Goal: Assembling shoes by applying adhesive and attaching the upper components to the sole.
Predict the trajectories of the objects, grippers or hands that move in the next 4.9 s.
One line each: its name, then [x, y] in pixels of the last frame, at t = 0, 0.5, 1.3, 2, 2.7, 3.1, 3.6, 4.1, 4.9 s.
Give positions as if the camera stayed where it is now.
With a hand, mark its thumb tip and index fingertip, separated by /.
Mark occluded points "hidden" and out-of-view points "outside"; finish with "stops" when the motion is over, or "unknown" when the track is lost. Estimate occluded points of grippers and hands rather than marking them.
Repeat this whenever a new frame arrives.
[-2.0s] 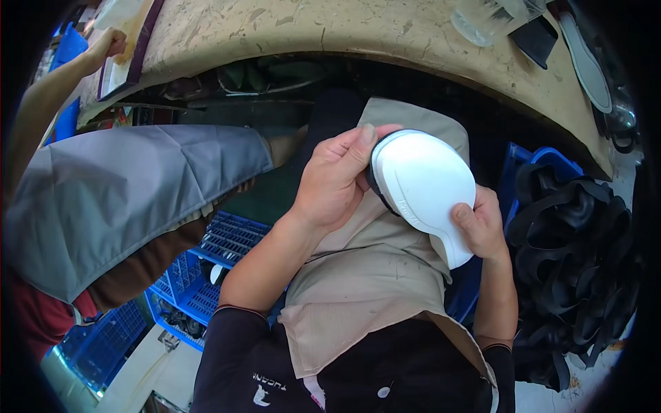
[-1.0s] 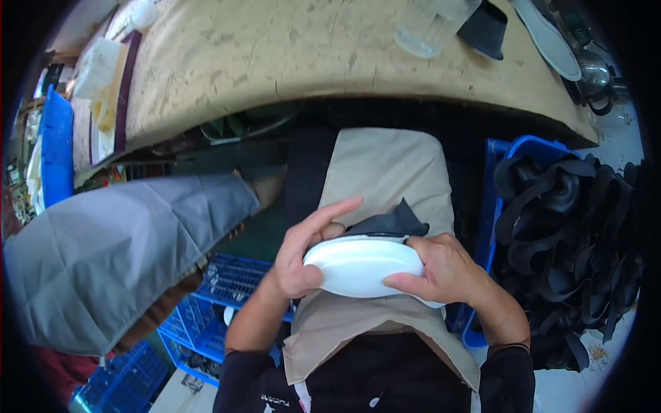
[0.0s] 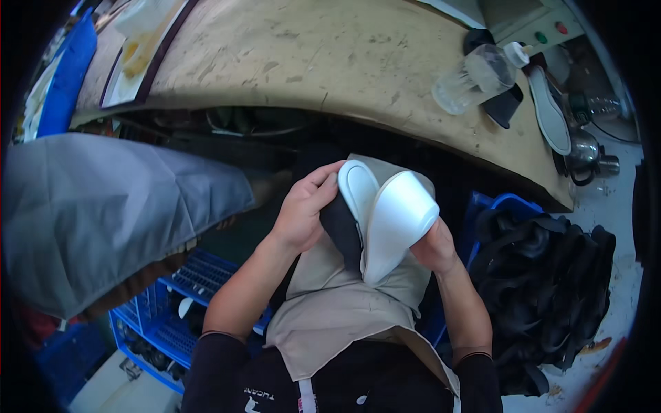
white wedge sole: [397, 223] [377, 229] [368, 229] [387, 228] [374, 219] [364, 220] [384, 235] [404, 240] [391, 223]
black sandal upper with insole: [346, 217] [343, 229] [340, 238] [359, 229] [345, 231] [335, 229] [358, 235] [379, 238] [416, 239]
left hand: [333, 179]/[346, 163] [327, 182]/[350, 179] [333, 185]/[353, 187] [362, 193]/[373, 186] [349, 213]/[355, 231] [338, 224]/[340, 222] [361, 261]/[368, 220] [384, 281]/[385, 227] [403, 213]/[388, 201]
right hand: [423, 236]/[394, 192] [371, 261]/[372, 219] [366, 255]/[364, 221] [384, 263]/[383, 206] [367, 249]/[363, 211] [352, 253]/[355, 211] [374, 260]/[375, 221] [392, 265]/[395, 224] [433, 244]/[426, 236]

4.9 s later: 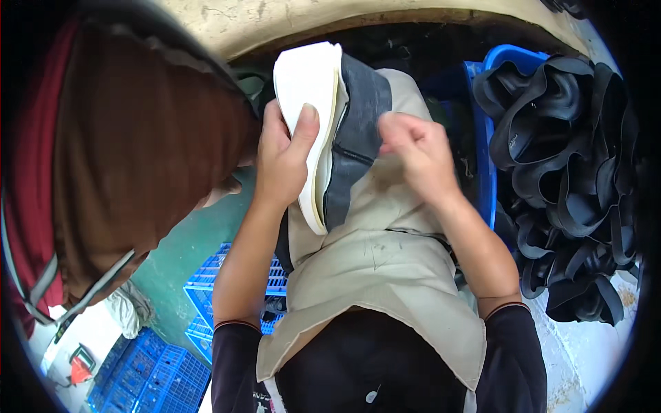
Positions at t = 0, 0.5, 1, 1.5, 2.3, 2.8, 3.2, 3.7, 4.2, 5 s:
white wedge sole: [310, 129] [297, 149] [283, 129] [278, 120] [248, 125] outside [219, 22] [207, 61] [206, 85] [209, 96]
black sandal upper with insole: [355, 134] [335, 152] [318, 134] [313, 130] [288, 126] [279, 55] [241, 84] [215, 130] [211, 139] [220, 137]
clear glue bottle with needle tip: outside outside outside outside outside outside outside outside [379, 84] [384, 80]
left hand: [306, 107]/[300, 105] [290, 134]/[291, 126] [280, 122]/[274, 124] [279, 111]/[273, 115] [238, 120]/[255, 109] [291, 81]/[241, 22] [237, 84]/[206, 47] [216, 132]/[190, 83] [221, 141]/[190, 99] [230, 147]/[194, 95]
right hand: [383, 130]/[373, 124] [338, 143]/[330, 133] [320, 154]/[320, 140] [304, 183]/[313, 134] [301, 157]/[297, 135] [317, 49]/outside outside unknown

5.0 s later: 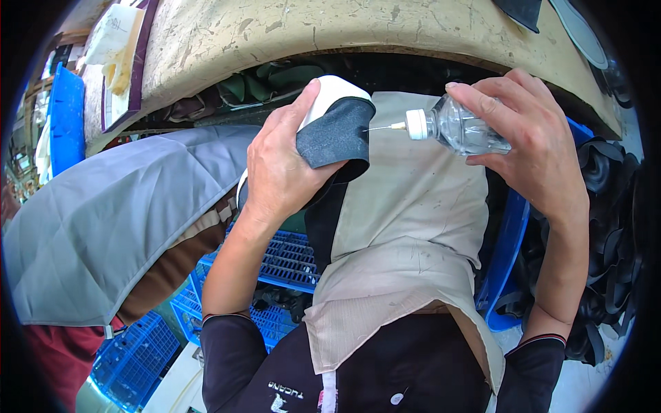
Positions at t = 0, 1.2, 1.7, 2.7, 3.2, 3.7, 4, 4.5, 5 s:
white wedge sole: [330, 95] [344, 105] [359, 77] [377, 138] [383, 209] [401, 214] [438, 299] [485, 213] hidden
black sandal upper with insole: [333, 145] [335, 157] [342, 148] [387, 218] [384, 270] [397, 259] [424, 343] [469, 262] [457, 292]
clear glue bottle with needle tip: [463, 125] [467, 128] [494, 110] outside stops
left hand: [336, 156]/[315, 87] [343, 168]/[325, 108] [349, 164]/[326, 82] [371, 208]/[361, 143] [357, 242]/[368, 223] [384, 238]/[387, 216] [418, 339]/[417, 327] [466, 253]/[470, 230] [443, 247]/[450, 242]
right hand: [485, 148]/[458, 89] [488, 158]/[463, 102] [517, 149]/[518, 62] [423, 201]/[406, 140] [421, 230]/[407, 221] [418, 232]/[421, 222] [442, 343]/[450, 324] [499, 255]/[487, 234] [493, 265]/[482, 262]

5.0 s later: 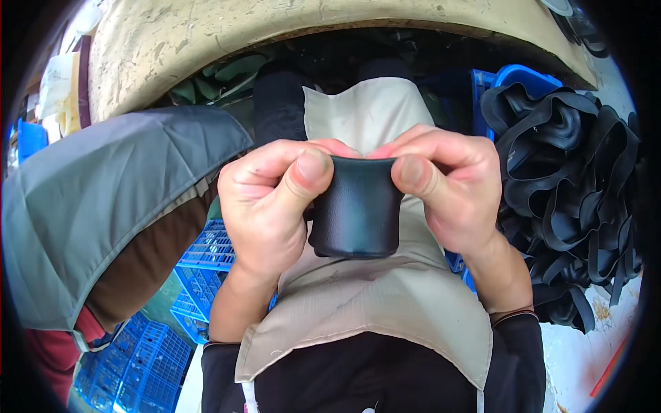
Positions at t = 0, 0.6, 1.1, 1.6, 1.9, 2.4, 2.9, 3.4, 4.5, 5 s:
white wedge sole: hidden hidden hidden hidden hidden hidden [188, 78] [188, 106] hidden hidden
black sandal upper with insole: [354, 206] [311, 179] [294, 174] [258, 169] [235, 180] [201, 181] [221, 157] [225, 182] [323, 180] [317, 182]
left hand: [322, 156]/[338, 155] [274, 178]/[276, 94] [246, 162]/[260, 117] [215, 94]/[226, 140] [201, 102]/[210, 141] [177, 178]/[158, 102] [178, 186]/[168, 148] [190, 130]/[179, 113] [292, 124]/[301, 126] [246, 135]/[277, 129]
right hand: [390, 170]/[385, 175] [285, 96]/[305, 105] [244, 91]/[261, 96] [265, 202]/[260, 117] [239, 207]/[234, 139] [207, 207]/[197, 101] [212, 106]/[199, 57] [220, 110]/[198, 107] [299, 83]/[338, 120] [299, 113]/[334, 142]

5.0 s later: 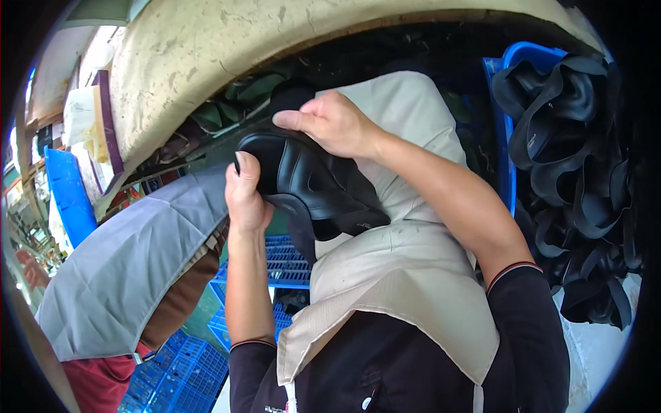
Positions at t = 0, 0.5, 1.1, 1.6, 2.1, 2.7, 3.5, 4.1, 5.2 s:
black sandal upper with insole: [310, 184] [300, 179] [252, 180] [240, 201] [240, 266] [247, 284] [280, 260] [230, 277] [278, 219]
left hand: [236, 150]/[269, 140] [228, 157]/[269, 139] [213, 143]/[246, 137] [202, 171]/[229, 160] [186, 243]/[214, 220] [178, 267]/[205, 244] [203, 252]/[262, 204] [193, 267]/[237, 231] [259, 206]/[275, 216]
right hand: [280, 122]/[321, 143] [284, 123]/[316, 147] [294, 203]/[311, 206] [290, 234]/[295, 221] [235, 241]/[263, 255] [230, 245]/[265, 259] [254, 219]/[248, 215] [230, 291]/[211, 250] [249, 180]/[256, 155]

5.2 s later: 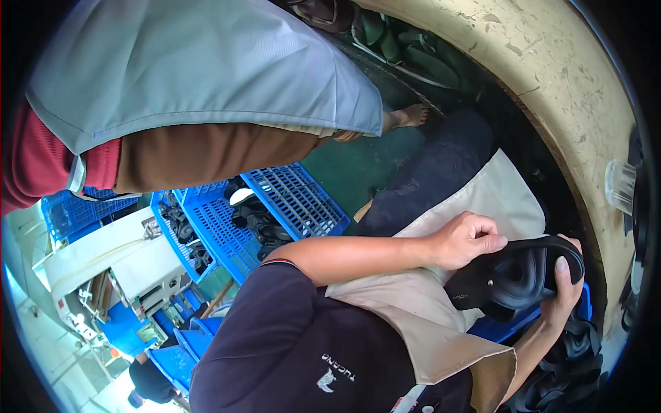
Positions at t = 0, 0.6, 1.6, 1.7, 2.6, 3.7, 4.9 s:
black sandal upper with insole: [514, 277] [535, 269] [537, 265] [534, 263] [491, 250] stops
left hand: [498, 240]/[488, 253] [517, 245]/[524, 232] [547, 221]/[550, 220] [550, 218]/[548, 222] [537, 187]/[516, 195] [526, 189]/[517, 196] [499, 197]/[498, 218]
right hand: [560, 267]/[554, 240] [560, 262]/[559, 238] [551, 252]/[551, 235] [548, 253]/[547, 236] [512, 227]/[509, 217] [530, 221]/[522, 212] [536, 233]/[524, 216]

